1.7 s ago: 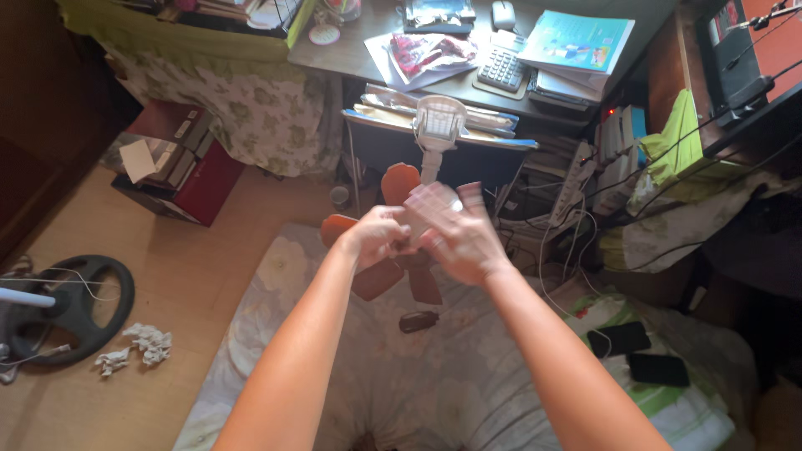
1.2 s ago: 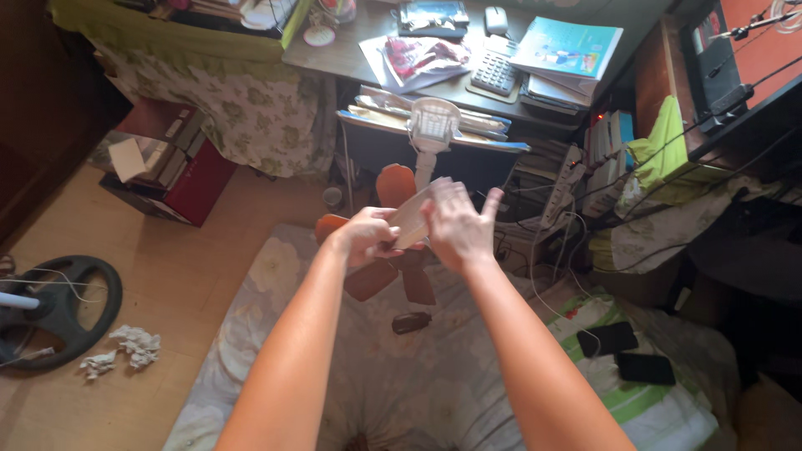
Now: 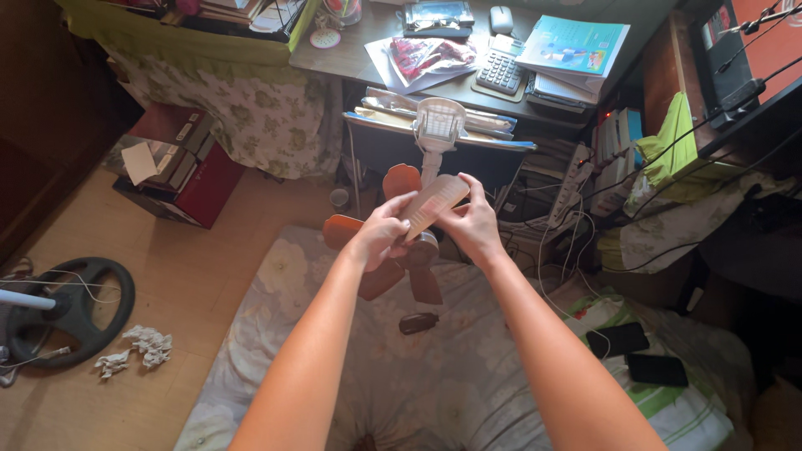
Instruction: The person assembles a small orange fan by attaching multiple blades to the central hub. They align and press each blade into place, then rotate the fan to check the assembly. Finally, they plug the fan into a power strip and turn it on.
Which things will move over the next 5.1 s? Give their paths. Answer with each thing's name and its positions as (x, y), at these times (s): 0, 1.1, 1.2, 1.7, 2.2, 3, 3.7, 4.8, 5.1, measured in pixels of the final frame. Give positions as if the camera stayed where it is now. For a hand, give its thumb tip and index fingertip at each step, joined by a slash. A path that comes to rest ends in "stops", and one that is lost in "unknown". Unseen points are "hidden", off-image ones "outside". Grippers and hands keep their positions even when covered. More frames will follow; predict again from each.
orange fan blade: (432, 204) (431, 200) (436, 210) (436, 197) (436, 209) (471, 180) (459, 183) (450, 190) (448, 191)
left hand: (404, 228)/(417, 195) (402, 219)/(417, 189) (404, 220)/(420, 189) (409, 216)/(431, 211) (418, 223)/(447, 231) (410, 214)/(391, 224) (409, 230)/(384, 241) (404, 231)/(390, 245) (404, 231)/(391, 244)
right hand: (438, 196)/(457, 177) (436, 200)/(459, 180) (465, 186)/(463, 182) (466, 184)/(473, 158) (451, 190)/(467, 179) (464, 203)/(465, 193) (450, 207)/(454, 188) (438, 215)/(446, 197) (440, 218)/(447, 194)

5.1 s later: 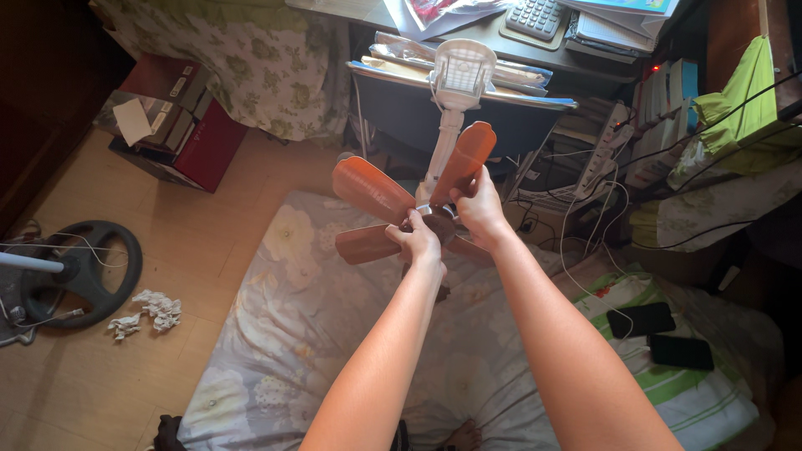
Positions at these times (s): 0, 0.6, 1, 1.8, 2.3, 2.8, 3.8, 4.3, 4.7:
left hand: (412, 209)/(397, 223) (411, 208)/(397, 219) (413, 199)/(371, 212) (427, 233)/(430, 179) (426, 223)/(436, 194) (435, 219)/(431, 187) (430, 188)/(428, 190) (433, 200)/(424, 204) (433, 190)/(428, 196)
right hand: (451, 194)/(459, 168) (453, 195)/(458, 171) (461, 193)/(452, 186) (465, 179)/(449, 179) (459, 178)/(444, 183) (453, 181)/(442, 177) (445, 191)/(439, 190) (450, 184)/(440, 182) (445, 187)/(435, 184)

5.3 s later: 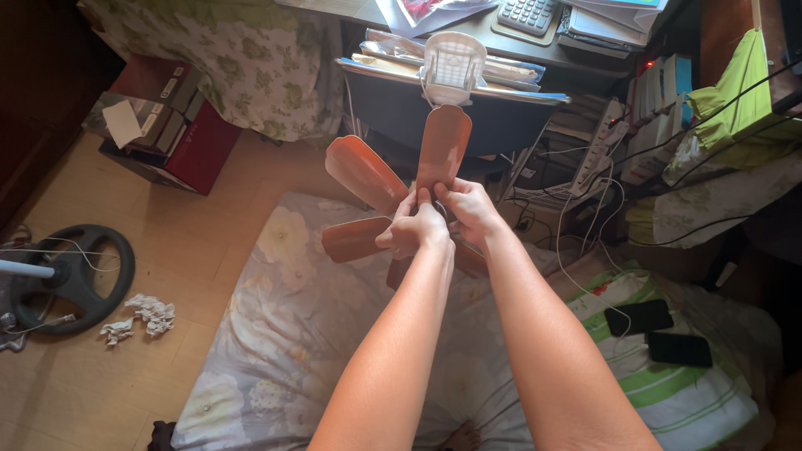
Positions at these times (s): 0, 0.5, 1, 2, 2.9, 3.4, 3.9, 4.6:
orange fan blade: (444, 148) (448, 152) (446, 153) (468, 161) stops
small orange fan with white clip arm: (432, 219) (432, 222) (430, 224) (433, 227) (433, 254) stops
left hand: (425, 191)/(425, 197) (424, 188)/(423, 193) (419, 193)/(420, 193) (419, 203)/(434, 216) (437, 245)/(439, 252) (434, 272)/(438, 275) (424, 274)/(418, 280) (418, 290)/(417, 265)
right hand: (437, 184)/(427, 183) (442, 187)/(440, 179) (440, 186)/(434, 180) (484, 184)/(465, 183) (490, 207)/(467, 210) (503, 230)/(483, 234) (462, 269)/(460, 262) (447, 266)/(444, 262)

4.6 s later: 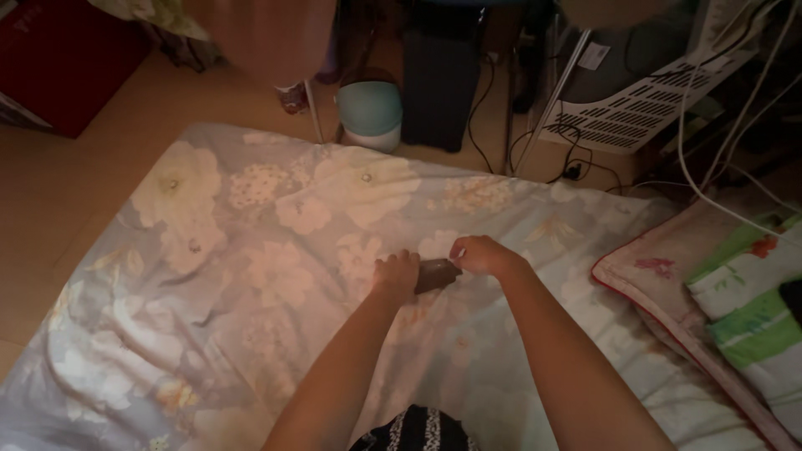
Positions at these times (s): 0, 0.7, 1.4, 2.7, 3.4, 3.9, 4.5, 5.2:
orange fan blade: (434, 274) (470, 260) hidden hidden hidden hidden hidden hidden
left hand: (414, 299)/(412, 262) (434, 313)/(430, 272) (502, 369)/(501, 339) outside outside outside outside outside
right hand: (457, 262)/(453, 258) (454, 321)/(446, 262) (544, 255)/(596, 215) outside outside outside outside outside

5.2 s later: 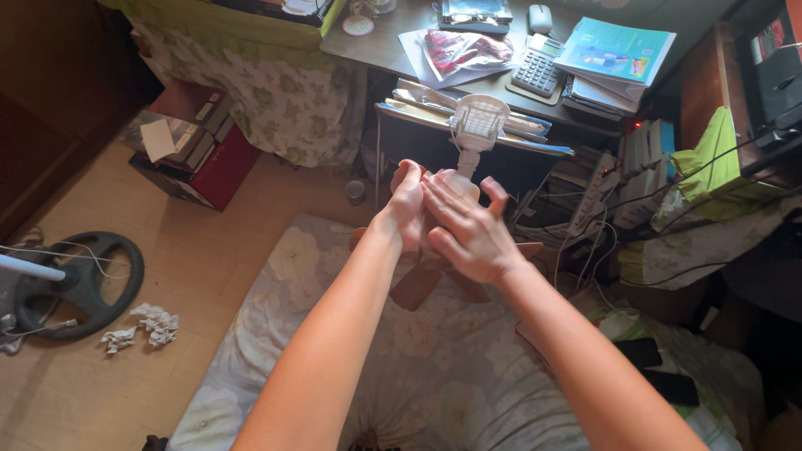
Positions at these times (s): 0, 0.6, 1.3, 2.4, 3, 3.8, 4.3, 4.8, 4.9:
orange fan blade: (449, 203) (435, 233) (431, 229) (424, 205) (427, 188) (445, 214) (433, 218) (426, 209) (436, 220)
left hand: (412, 163)/(455, 172) (417, 168)/(461, 201) (425, 181)/(455, 198) (433, 157)/(457, 166) (442, 180)/(440, 145) (419, 161)/(462, 191) (414, 172)/(456, 182) (423, 157)/(458, 179) (423, 164)/(463, 197)
right hand: (444, 220)/(435, 185) (444, 197)/(456, 178) (450, 172)/(453, 178) (438, 177)/(446, 154) (467, 156)/(467, 142) (455, 168)/(449, 171) (433, 203)/(436, 168) (430, 205)/(434, 177) (464, 179)/(476, 162)

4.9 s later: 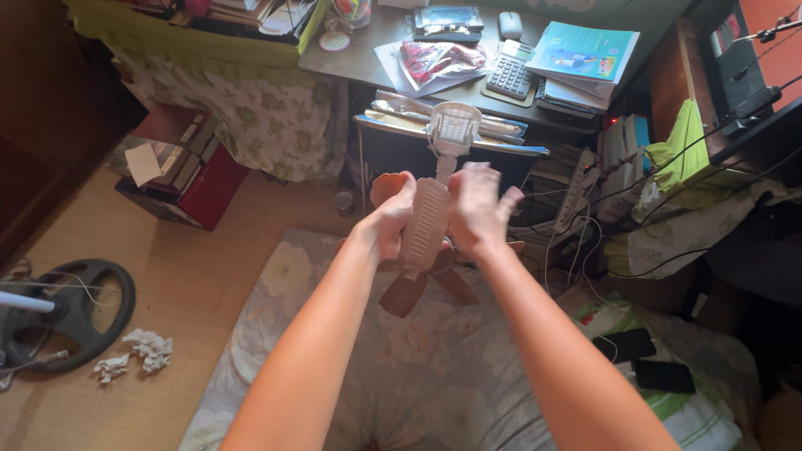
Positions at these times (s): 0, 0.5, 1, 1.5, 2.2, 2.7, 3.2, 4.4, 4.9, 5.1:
orange fan blade: (425, 225) (412, 210) (426, 186) (425, 204) (438, 218) (450, 177) (471, 201) (480, 208) stops
left hand: (408, 171)/(450, 201) (409, 184)/(438, 200) (411, 181)/(437, 179) (420, 175)/(440, 181) (435, 220)/(450, 198) (431, 187)/(434, 183) (403, 231)/(364, 241) (423, 237)/(391, 250) (416, 241)/(385, 257) (416, 239)/(386, 259)
right hand: (450, 184)/(461, 165) (432, 197)/(433, 171) (418, 212)/(412, 178) (449, 183)/(440, 187) (446, 190)/(461, 174) (441, 214)/(441, 192) (462, 221)/(465, 207) stops

